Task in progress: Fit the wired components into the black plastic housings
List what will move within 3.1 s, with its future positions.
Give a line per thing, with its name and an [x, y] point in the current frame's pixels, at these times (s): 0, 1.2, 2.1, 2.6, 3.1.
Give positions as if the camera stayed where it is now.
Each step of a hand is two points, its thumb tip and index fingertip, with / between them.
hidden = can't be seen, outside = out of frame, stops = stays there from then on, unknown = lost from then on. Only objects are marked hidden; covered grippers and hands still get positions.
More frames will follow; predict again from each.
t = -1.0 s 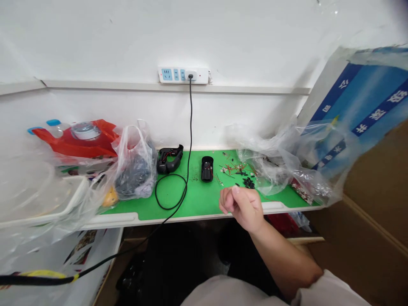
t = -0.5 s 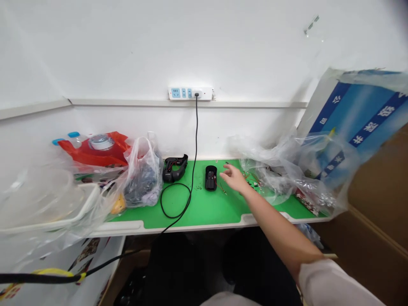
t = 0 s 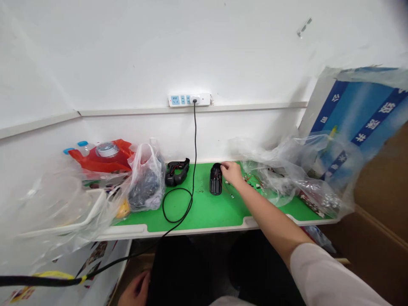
black plastic housing: [216, 179] [219, 202] [222, 204] stops
small component with red and black wires: hidden [239, 189] [233, 216] stops
left hand: [151, 276]/[152, 275] [220, 199]/[219, 195] [226, 201]/[220, 195] stops
right hand: [222, 166]/[220, 165] [246, 196]/[245, 198] [232, 204]/[231, 200] [232, 204]/[232, 202] [230, 205]/[232, 217]

